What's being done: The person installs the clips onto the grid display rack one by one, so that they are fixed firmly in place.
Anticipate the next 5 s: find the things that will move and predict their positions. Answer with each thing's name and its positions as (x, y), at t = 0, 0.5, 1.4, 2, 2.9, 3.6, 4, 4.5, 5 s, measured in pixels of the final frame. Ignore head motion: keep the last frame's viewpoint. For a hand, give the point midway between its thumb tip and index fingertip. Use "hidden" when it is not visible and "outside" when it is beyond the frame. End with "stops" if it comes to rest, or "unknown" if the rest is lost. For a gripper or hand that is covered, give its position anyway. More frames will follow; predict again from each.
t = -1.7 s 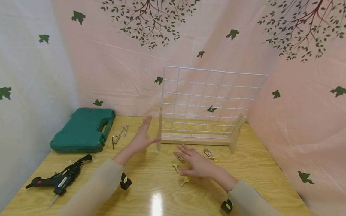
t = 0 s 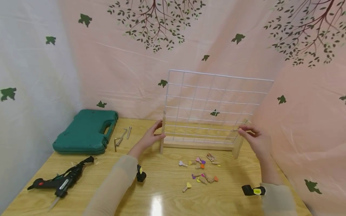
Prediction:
yellow heart clip: (236, 130) (258, 122) (252, 118) stops
yellow heart clip: (216, 164) (216, 164) (216, 164) (216, 164) (218, 154) (260, 116) (259, 112) stops
right hand: (238, 129) (263, 122) (243, 121) (217, 159) (219, 154) (264, 118) (263, 113) (261, 112) (224, 141)

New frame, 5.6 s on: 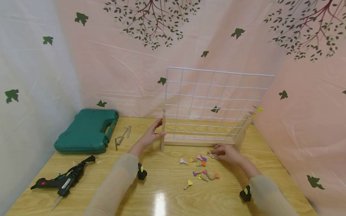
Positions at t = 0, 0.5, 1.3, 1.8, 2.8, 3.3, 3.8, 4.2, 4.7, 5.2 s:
grey heart clip: (212, 153) (214, 146) (246, 109) (267, 97) stops
orange heart clip: (211, 155) (211, 155) (211, 155) (211, 155) (211, 155) (211, 155) (209, 155) (209, 156) (216, 144) (250, 112)
right hand: (213, 155) (215, 148) (250, 110) (272, 96) (244, 115) (214, 148) (207, 153) (208, 155) (218, 143) (255, 112)

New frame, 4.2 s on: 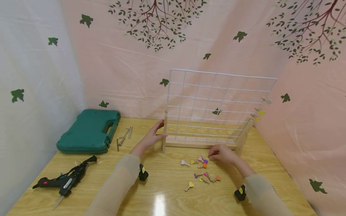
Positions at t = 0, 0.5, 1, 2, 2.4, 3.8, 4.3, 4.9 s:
orange heart clip: (211, 158) (217, 146) (252, 115) (274, 87) (273, 87) (275, 89) stops
yellow heart clip: (190, 186) (190, 186) (190, 186) (190, 186) (190, 186) (190, 186) (188, 186) (205, 145)
right hand: (210, 157) (219, 145) (257, 114) (279, 86) (278, 86) (191, 180) (190, 184) (207, 144)

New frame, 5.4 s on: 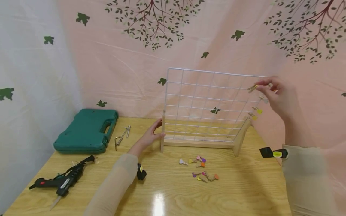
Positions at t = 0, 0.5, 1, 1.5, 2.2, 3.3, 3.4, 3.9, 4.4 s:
yellow heart clip: (253, 88) (269, 73) stops
purple heart clip: (203, 160) (203, 160) (203, 160) (203, 160) (203, 159) (204, 145) (206, 138) (236, 98) (255, 71)
right hand: (257, 86) (273, 72) (270, 69) (223, 116) (202, 158) (207, 143) (209, 137) (238, 95) (259, 65)

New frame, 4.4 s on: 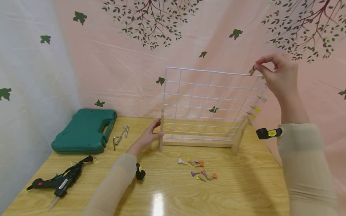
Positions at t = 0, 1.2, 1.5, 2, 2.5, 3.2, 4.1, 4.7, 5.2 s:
yellow heart clip: (190, 161) (190, 161) (190, 161) (188, 160) (189, 152) (215, 105) (235, 72) stops
right hand: (257, 64) (210, 110) (192, 140) (187, 161) (188, 153) (218, 102) (239, 66) (230, 71) (189, 131)

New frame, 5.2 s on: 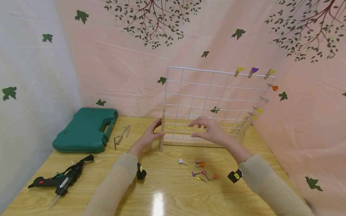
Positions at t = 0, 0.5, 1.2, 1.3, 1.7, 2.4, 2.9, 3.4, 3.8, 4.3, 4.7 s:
white heart clip: (182, 161) (182, 161) (182, 160) (183, 158) (191, 134) (224, 69) stops
right hand: (191, 131) (180, 157) (181, 161) (182, 159) (190, 133) (227, 63) (226, 64) (224, 67) (204, 116) (198, 156) (197, 162)

